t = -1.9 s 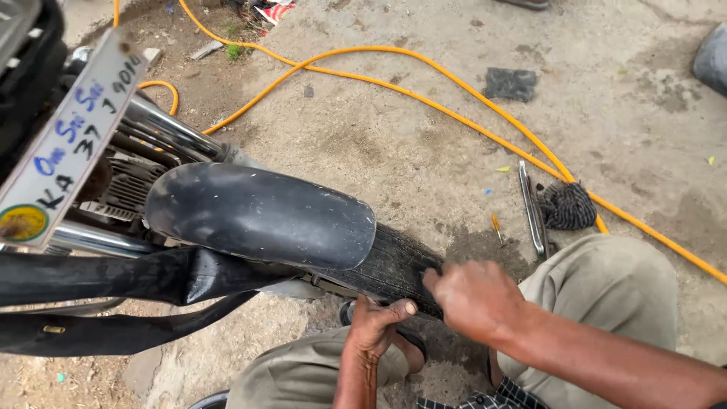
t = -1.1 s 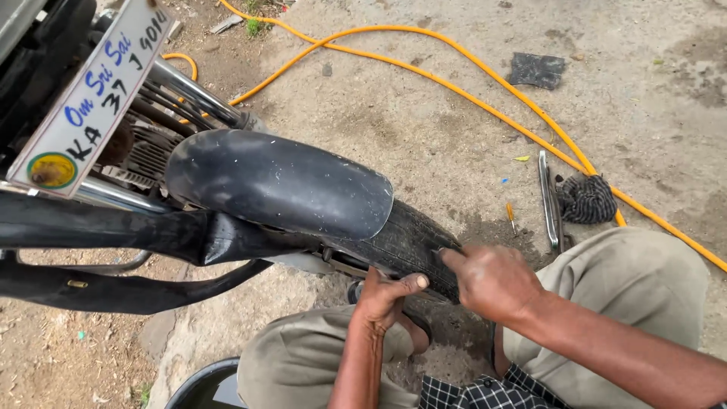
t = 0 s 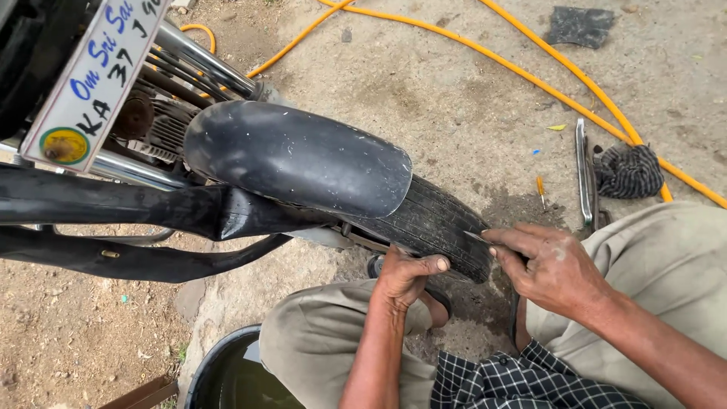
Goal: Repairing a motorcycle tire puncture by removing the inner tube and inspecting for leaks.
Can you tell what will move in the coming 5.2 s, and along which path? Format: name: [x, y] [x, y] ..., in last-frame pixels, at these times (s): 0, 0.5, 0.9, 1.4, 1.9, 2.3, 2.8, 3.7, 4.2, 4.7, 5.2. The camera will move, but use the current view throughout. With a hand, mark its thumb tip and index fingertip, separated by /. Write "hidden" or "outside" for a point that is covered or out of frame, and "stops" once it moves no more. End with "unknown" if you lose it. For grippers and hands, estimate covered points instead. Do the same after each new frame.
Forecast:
small pointed metal pick: [478, 237] [481, 234] [481, 233] [476, 234] [476, 237] [477, 237] [474, 239] [480, 238] [473, 236] [463, 233] [459, 231]
left hand: [443, 264]/[432, 223] [441, 259]/[427, 220] [441, 261]/[431, 222] [440, 263]/[429, 227] [442, 265]/[430, 226] [443, 264]/[432, 226] [443, 265]/[433, 228] [444, 262]/[435, 225] [444, 261]/[436, 234] [445, 265]/[435, 238] [444, 259]/[416, 233]
right hand: [493, 253]/[486, 235] [497, 254]/[501, 249] [500, 255]/[494, 238] [497, 256]/[490, 242] [495, 255]/[489, 242] [496, 256]/[490, 244] [489, 254]/[483, 245] [497, 256]/[490, 244] [489, 247]/[480, 236] [484, 232]/[468, 229] [488, 238]/[468, 233]

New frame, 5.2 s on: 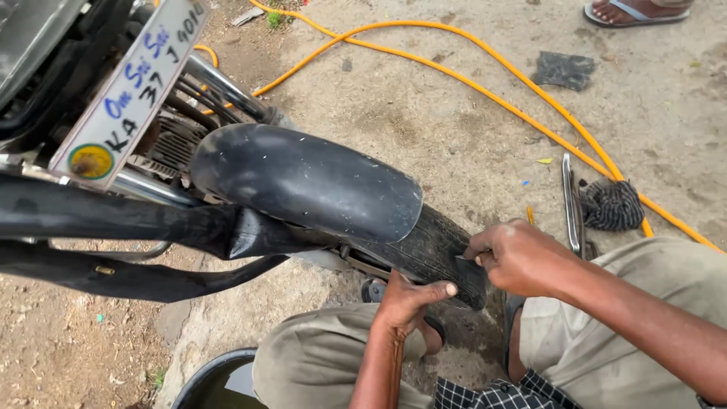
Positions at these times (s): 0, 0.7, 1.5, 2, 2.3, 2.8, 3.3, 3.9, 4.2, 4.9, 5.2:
small pointed metal pick: [465, 258] [468, 264] [484, 256] [509, 208] [491, 205] hidden hidden hidden hidden hidden hidden
left hand: [447, 284]/[417, 257] [454, 294]/[441, 252] [450, 284]/[450, 246] [414, 263]/[429, 262] [403, 245]/[442, 252] [442, 214]/[467, 215] [458, 204]/[459, 202] [446, 200]/[457, 201] [437, 197]/[455, 196] [398, 204]/[454, 202] [372, 231]/[432, 223]
right hand: [494, 266]/[473, 260] [488, 269]/[477, 263] [499, 269]/[494, 260] [517, 226]/[510, 221] [490, 216]/[497, 207] [424, 258]/[454, 187] [429, 223]/[443, 160] [423, 218]/[432, 160] [418, 210]/[423, 152] [417, 200]/[413, 144] [432, 195]/[444, 140]

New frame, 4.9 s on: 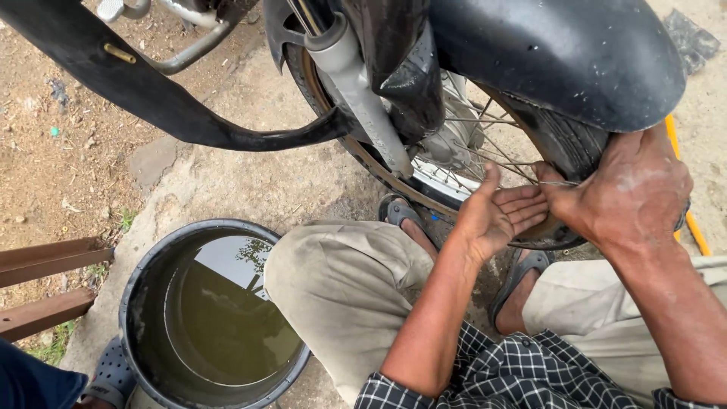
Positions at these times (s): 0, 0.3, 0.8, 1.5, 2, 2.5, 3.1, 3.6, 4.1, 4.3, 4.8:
small pointed metal pick: hidden hidden hidden hidden hidden hidden hidden [486, 371] [498, 350] [487, 368] [480, 358]
left hand: [490, 162]/[537, 192] [454, 174]/[521, 201] [9, 348]/[38, 378] outside outside outside outside outside outside outside [281, 304]/[376, 219]
right hand: [550, 169]/[622, 103] [563, 174]/[643, 122] [486, 217]/[474, 213] [283, 322]/[303, 275] [258, 328]/[281, 272] [379, 268]/[386, 230] [533, 273]/[530, 229] [464, 344]/[454, 278] [479, 336]/[459, 271] [467, 347]/[442, 283] [476, 343]/[438, 296]

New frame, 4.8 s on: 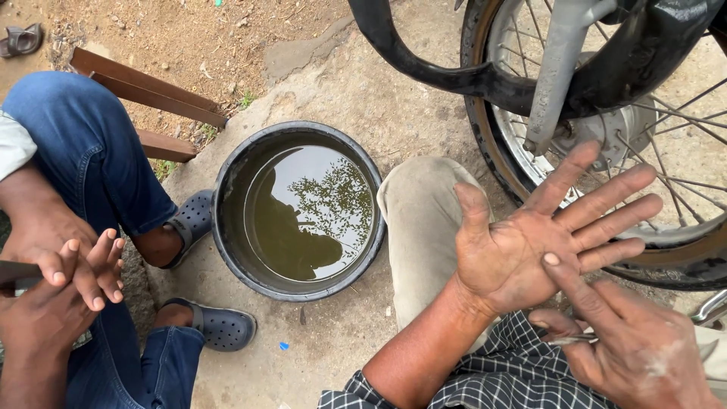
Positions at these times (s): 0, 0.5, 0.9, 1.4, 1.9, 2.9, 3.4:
small pointed metal pick: [571, 339] [566, 342] [575, 341] [548, 354] [682, 305] [552, 312] hidden
left hand: [456, 176]/[592, 143] [459, 178]/[586, 143] [456, 178]/[583, 144] [459, 185]/[586, 153] [556, 196]/[523, 157] [488, 264]/[518, 221] [461, 264]/[462, 214]
right hand: [564, 328]/[564, 262] [539, 334]/[546, 265] [565, 329]/[559, 263] [553, 348]/[527, 284] [648, 292]/[664, 272] [556, 302]/[553, 284] unknown

